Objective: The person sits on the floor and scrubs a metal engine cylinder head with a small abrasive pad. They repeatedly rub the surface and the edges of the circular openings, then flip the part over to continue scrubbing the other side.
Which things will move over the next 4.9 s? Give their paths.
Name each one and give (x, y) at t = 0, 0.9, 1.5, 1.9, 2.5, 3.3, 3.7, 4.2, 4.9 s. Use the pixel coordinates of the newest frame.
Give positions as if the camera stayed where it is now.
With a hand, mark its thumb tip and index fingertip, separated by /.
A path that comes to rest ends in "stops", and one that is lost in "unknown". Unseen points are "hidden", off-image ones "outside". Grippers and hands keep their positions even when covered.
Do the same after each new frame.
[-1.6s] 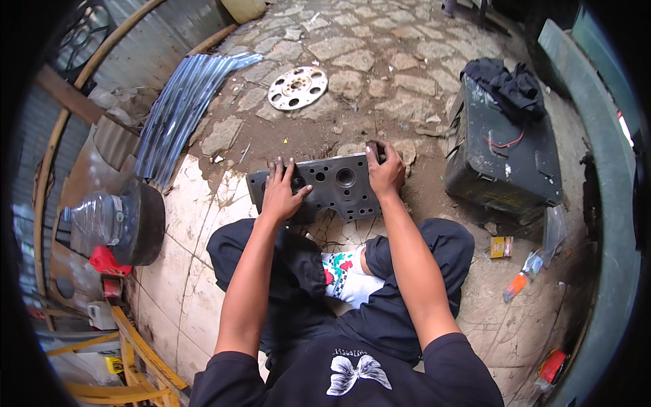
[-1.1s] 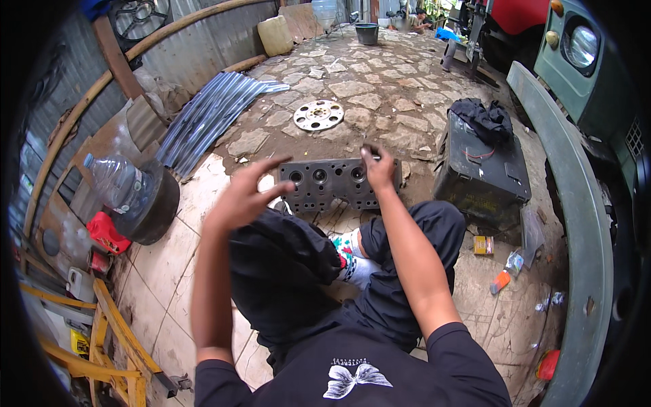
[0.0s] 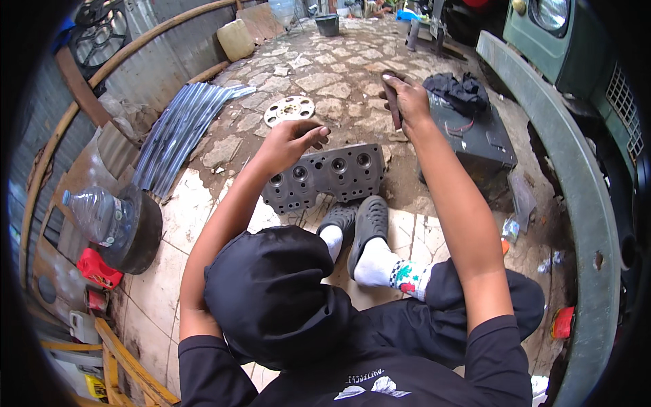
metal engine cylinder head: (321, 177) (321, 177) (321, 177) (318, 181) (326, 191) stops
small brown abrasive pad: (393, 98) (369, 112) (350, 160) (330, 176) (338, 180) (335, 182) (343, 178) (344, 176) (334, 191)
left hand: (328, 129)/(326, 133) (303, 126)/(319, 141) (297, 189)/(289, 187) (306, 147)/(299, 148) (306, 163)/(311, 159) (307, 157)/(307, 156) (308, 159)/(314, 155) (309, 157)/(309, 160) (312, 151)/(301, 160)
right hand: (384, 75)/(384, 74) (354, 90)/(354, 94) (343, 161)/(346, 155) (327, 177)/(327, 171) (334, 179)/(333, 173) (330, 179)/(331, 173) (334, 177)/(336, 174) (334, 176)/(337, 172) (328, 187)/(331, 182)

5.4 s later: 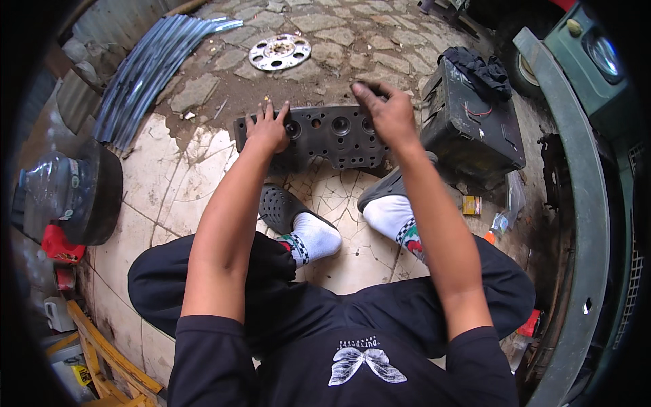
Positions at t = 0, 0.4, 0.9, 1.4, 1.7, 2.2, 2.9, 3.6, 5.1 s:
metal engine cylinder head: (316, 137) (303, 141) (313, 136) (313, 147) (312, 146) (313, 143) stops
small brown abrasive pad: (372, 93) (417, 15) (378, 76) (353, 124) (345, 129) (347, 129) (353, 128) (342, 130) (354, 120)
left hand: (288, 134)/(285, 104) (257, 86)/(244, 71) (285, 108)/(272, 99) (291, 101)/(276, 108) (294, 105)/(279, 113) (293, 105)/(278, 112) (290, 106)/(278, 111) stops
right hand: (352, 87)/(358, 89) outside (364, 78)/(372, 76) (348, 116)/(356, 111) (342, 123)/(348, 117) (346, 123)/(350, 115) (344, 125)/(347, 118) (338, 127)/(340, 116) (340, 120)/(343, 112)

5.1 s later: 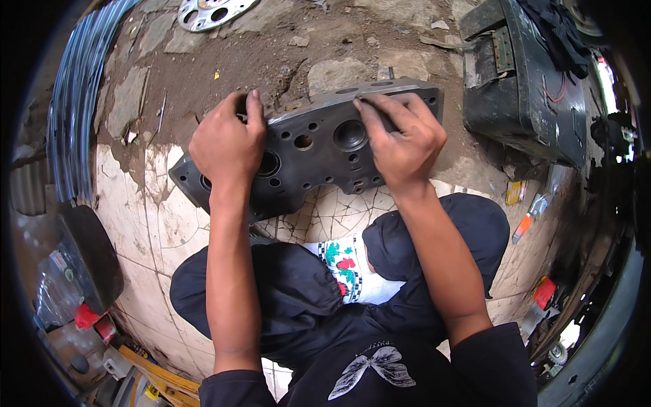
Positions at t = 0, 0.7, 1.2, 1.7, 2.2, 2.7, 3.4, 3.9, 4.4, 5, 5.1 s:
metal engine cylinder head: (306, 152) (309, 150) (306, 154) (309, 156) (307, 159) (319, 165) (319, 165) (307, 144) (304, 153) (306, 156) (308, 157)
small brown abrasive pad: (381, 116) (337, 133) (340, 134) (368, 120) (356, 125) (339, 184) (239, 211) (227, 136) (230, 143) (248, 139) (237, 147)
left hand: (253, 93)/(240, 99) (283, 94)/(276, 93) (187, 96)/(180, 110) (197, 91)/(188, 113) (194, 91)/(189, 110) (189, 128)/(197, 113) (227, 184)/(221, 171) (245, 128)/(219, 120) (246, 135)/(227, 110) (265, 136)/(236, 108) (255, 140)/(224, 114)
right hand: (354, 113)/(358, 101) (336, 121)/(338, 109) (326, 130)/(329, 116) (346, 114)/(350, 101) (334, 122)/(340, 114) (318, 183)/(315, 153) (269, 239)/(245, 204) (397, 35)/(414, 20) (396, 42)/(401, 35) (394, 52)/(397, 53) (395, 52)/(398, 53)

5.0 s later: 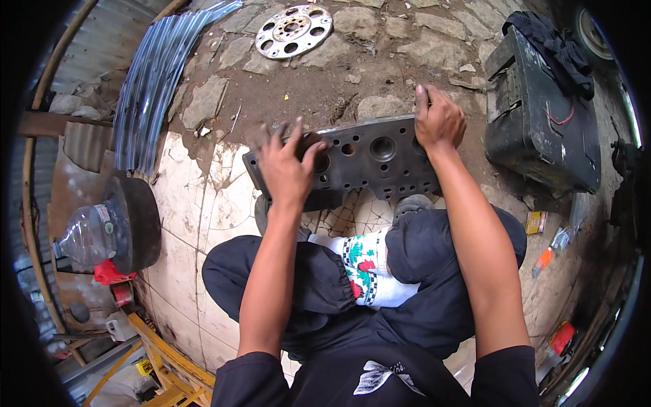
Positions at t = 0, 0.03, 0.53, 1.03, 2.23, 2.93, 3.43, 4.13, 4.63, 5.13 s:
small brown abrasive pad: (305, 144) (296, 149) (302, 137) (318, 131) (308, 145) (312, 149) (311, 146) (306, 146) (300, 145) (306, 139)
left hand: (319, 144)/(299, 119) (310, 146)/(290, 123) (319, 138)/(301, 115) (332, 131)/(311, 107) (310, 147)/(307, 141) (304, 150)/(305, 138) (307, 151)/(311, 137) (302, 149)/(307, 138) (296, 149)/(298, 136) (304, 147)/(310, 138)

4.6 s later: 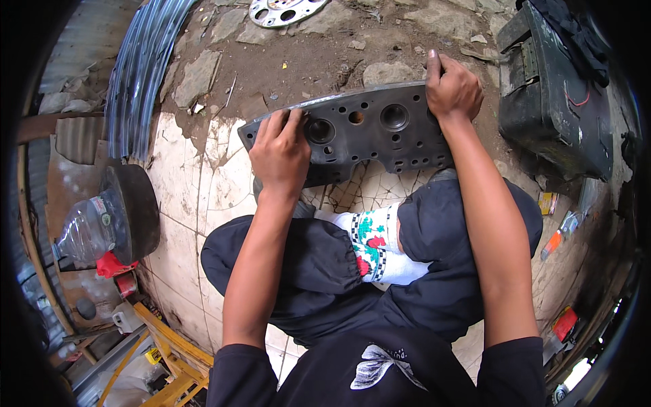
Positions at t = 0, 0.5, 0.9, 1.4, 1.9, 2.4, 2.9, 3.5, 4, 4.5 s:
small brown abrasive pad: (303, 118) (309, 112) (323, 117) (333, 117) (298, 117) (320, 117) (338, 117) (267, 149) (268, 159) (309, 151)
left hand: (298, 122)/(300, 108) (308, 120)/(314, 110) (313, 125)/(326, 113) (321, 121)/(328, 108) (293, 122)/(295, 107) (312, 119)/(315, 106) (336, 126)/(339, 114) (249, 120)/(251, 115) (244, 128)/(249, 123) (275, 126)/(286, 112)

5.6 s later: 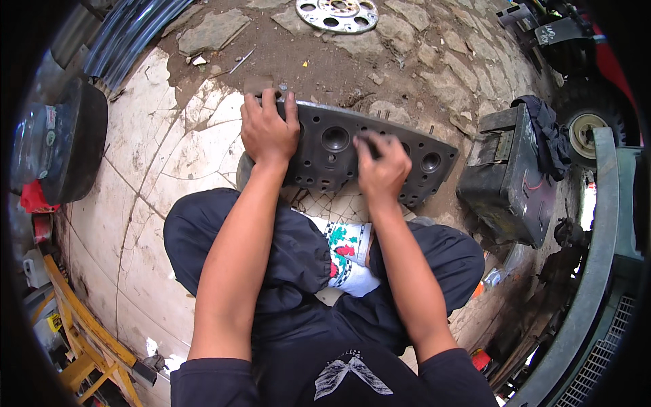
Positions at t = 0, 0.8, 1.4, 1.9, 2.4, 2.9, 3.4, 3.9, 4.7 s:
metal engine cylinder head: (354, 155) (363, 152) (358, 147) (347, 148) (348, 121) (343, 136) (343, 123) (348, 120) (343, 142)
small brown abrasive pad: (369, 148) (370, 175) (418, 146) (449, 135) (444, 102) (434, 100) (426, 93) (443, 101) (431, 111)
left hand: (291, 95)/(273, 95) (292, 94)/(275, 94) (288, 93)/(262, 82) (268, 94)/(253, 112) (276, 74)/(268, 94) (260, 106)/(259, 122) (266, 100)/(247, 119) (259, 94)/(245, 107) (260, 145)/(241, 153)
right hand: (359, 142)/(363, 135) (358, 162)/(364, 158) (403, 134)/(411, 132) (450, 129)/(457, 128) (442, 102)/(447, 105) (433, 99)/(438, 100) (424, 92)/(428, 94) (438, 94)/(442, 91) (425, 103)/(430, 102)

